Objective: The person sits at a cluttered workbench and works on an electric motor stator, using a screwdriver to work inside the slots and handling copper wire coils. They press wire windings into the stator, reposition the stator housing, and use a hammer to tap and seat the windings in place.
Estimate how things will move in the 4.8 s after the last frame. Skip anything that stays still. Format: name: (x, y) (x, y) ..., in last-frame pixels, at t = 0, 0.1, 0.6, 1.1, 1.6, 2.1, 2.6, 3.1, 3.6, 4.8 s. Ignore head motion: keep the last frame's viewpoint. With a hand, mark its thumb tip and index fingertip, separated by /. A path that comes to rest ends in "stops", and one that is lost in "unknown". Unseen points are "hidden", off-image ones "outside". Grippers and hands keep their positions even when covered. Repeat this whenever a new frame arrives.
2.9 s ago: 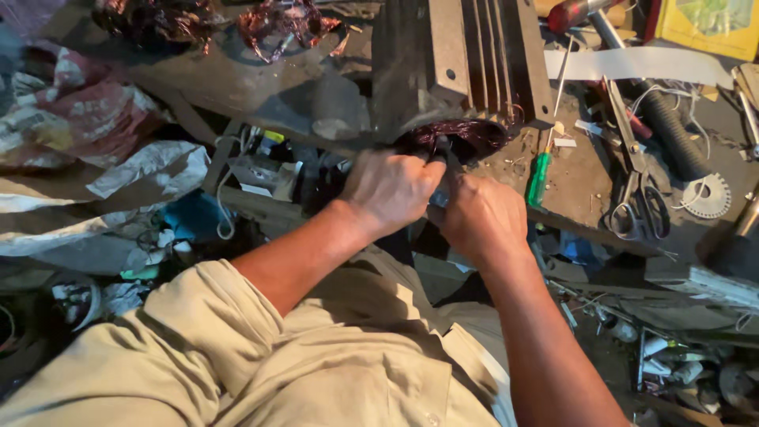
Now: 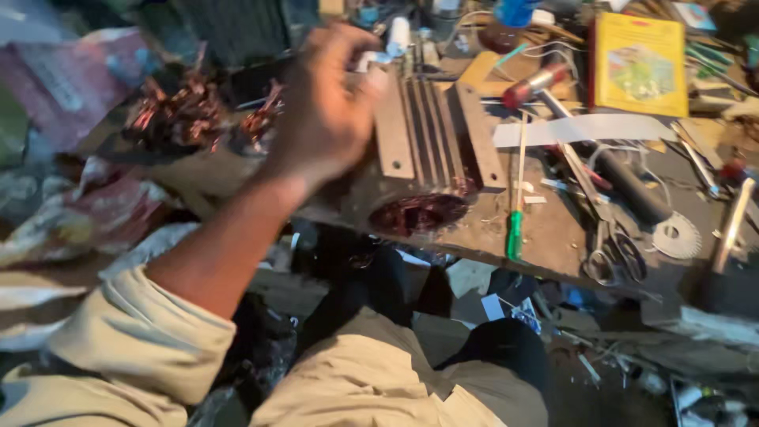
finned motor stator housing with copper windings: (425, 154) (425, 154) (412, 151) (399, 153) (369, 179) (368, 175) (378, 177) (381, 172) (384, 168) (426, 152)
left hand: (374, 78)/(365, 53) (357, 35)/(351, 32) (375, 81)/(378, 84) (341, 81)/(348, 100) (357, 120)/(366, 137) (352, 113)/(363, 129) (362, 111)/(372, 130) (377, 98)/(388, 120) (306, 133)/(288, 108) (405, 108)/(374, 53)

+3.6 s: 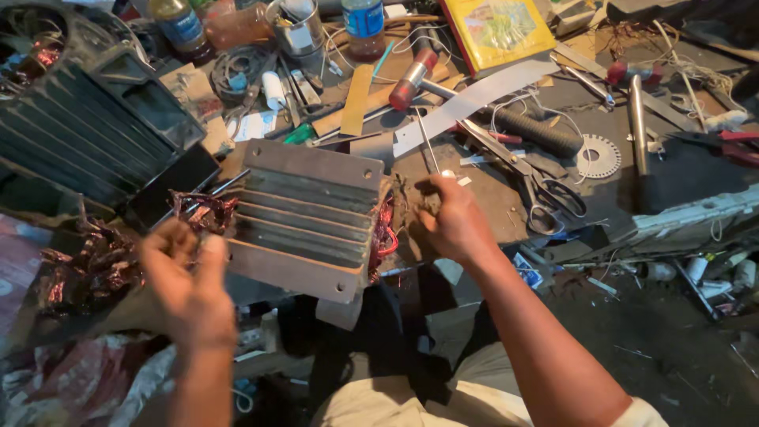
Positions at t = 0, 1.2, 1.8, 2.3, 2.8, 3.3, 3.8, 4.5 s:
finned motor stator housing with copper windings: (306, 222) (338, 187) stops
left hand: (211, 230)/(184, 214) (292, 164)/(239, 128) (363, 293)/(357, 288) (377, 278)/(370, 282) (365, 283)/(356, 282) (342, 318)/(327, 309) (367, 262)/(332, 240) (352, 264)/(339, 247)
right hand: (417, 213)/(420, 188) (427, 254)/(420, 249) (391, 278)/(399, 274) (392, 277)/(399, 273) (390, 274)/(395, 275) (418, 284)/(414, 271) (381, 288)/(389, 276) (377, 281)/(376, 274)

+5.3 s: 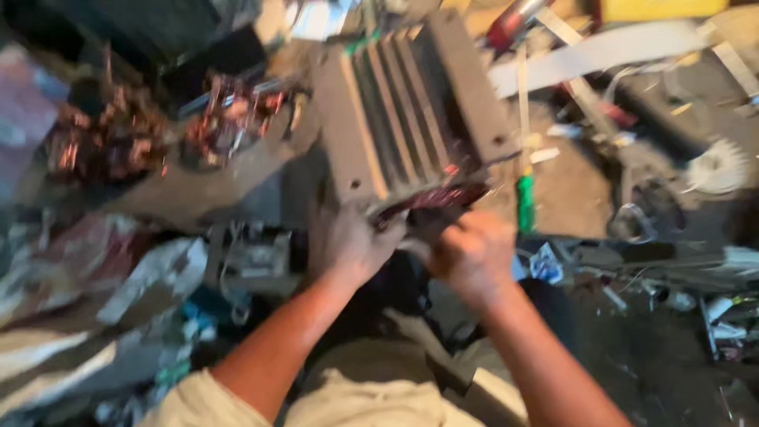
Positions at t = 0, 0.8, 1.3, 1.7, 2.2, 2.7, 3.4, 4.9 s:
left hand: (403, 214)/(386, 196) (431, 236)/(383, 151) (445, 207)/(453, 199) (426, 249)/(441, 224) (417, 273)/(433, 227) (413, 252)/(413, 235) (415, 264)/(400, 234) (404, 251)/(387, 229)
right hand: (425, 234)/(432, 224) (458, 270)/(468, 249) (482, 280)/(489, 262) (468, 248)/(486, 218) (457, 225)/(458, 207) (444, 194)/(457, 196) (451, 260)/(475, 229) (466, 217)/(478, 205)

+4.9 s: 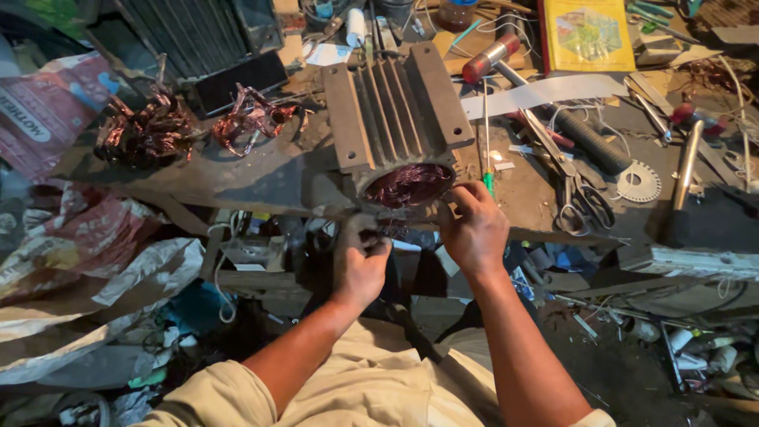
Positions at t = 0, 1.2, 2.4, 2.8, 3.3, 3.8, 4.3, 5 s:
left hand: (388, 238)/(375, 218) (405, 228)/(415, 225) (412, 269)/(413, 273) (418, 259)/(406, 247) (411, 244)/(406, 244) (383, 237)/(380, 230) (387, 231)/(389, 223) (403, 232)/(398, 227)
right hand: (440, 205)/(449, 196) (436, 219)/(432, 213) (423, 247)/(427, 240) (441, 235)/(452, 231) (422, 237)/(430, 200) (392, 206)/(407, 196) (399, 266)/(412, 217) (416, 236)/(419, 219)

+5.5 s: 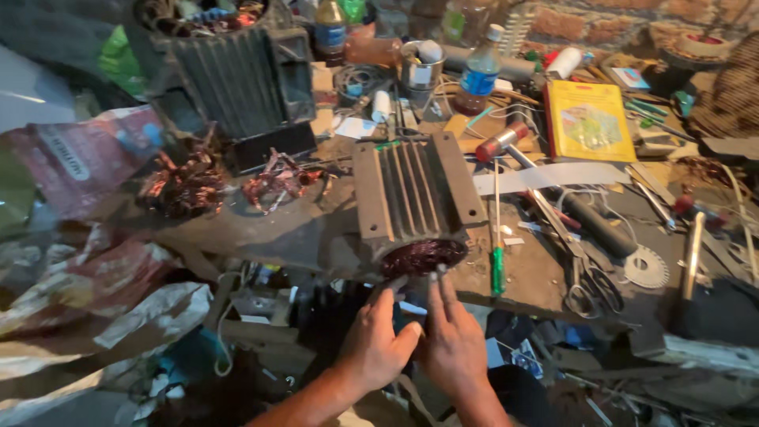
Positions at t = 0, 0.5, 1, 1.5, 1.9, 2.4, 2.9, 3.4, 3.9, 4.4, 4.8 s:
left hand: (413, 322)/(406, 293) (416, 325)/(409, 286) (401, 330)/(392, 287) (424, 275)/(421, 236) (420, 246)/(431, 206) (397, 279)/(419, 212) (390, 271)/(418, 212) (399, 250)/(413, 210) (400, 280)/(410, 215) (421, 251)/(407, 197) (430, 147)/(404, 154)
right hand: (416, 329)/(435, 274) (419, 314)/(424, 262) (410, 333)/(418, 270) (469, 273)/(474, 259) (438, 280)/(454, 251) (416, 321)/(428, 282) (392, 323)/(410, 275) (391, 335)/(399, 289) (406, 328)/(419, 288) (418, 311)/(444, 272) (361, 261)/(402, 211)

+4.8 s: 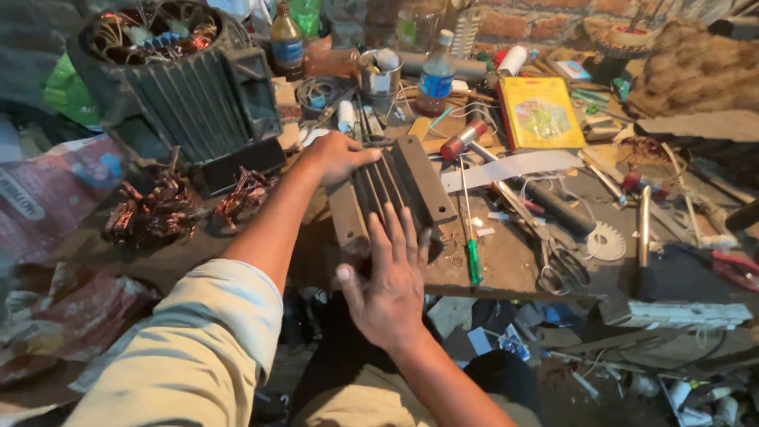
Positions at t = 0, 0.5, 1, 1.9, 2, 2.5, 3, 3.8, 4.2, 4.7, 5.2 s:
finned motor stator housing with copper windings: (387, 199) (368, 207) (353, 207) (402, 211) stops
left hand: (397, 150)/(374, 159) (356, 245)/(339, 245) (332, 180)/(320, 153) (369, 208)/(358, 163) (373, 207)/(351, 164) (393, 311)/(391, 292) (385, 309)/(382, 315) (401, 296)/(397, 301) (400, 331)/(404, 288) (392, 330)/(404, 290) (393, 321)/(404, 285)
right hand: (343, 265)/(377, 212) (440, 186)/(449, 153) (353, 204)/(382, 161) (446, 268)/(449, 248) (417, 310)/(410, 286) (417, 307)/(404, 291) (421, 307)/(409, 296) (424, 308)/(430, 307) (431, 311)/(443, 280) (413, 280)/(453, 245) (424, 282)/(447, 255)

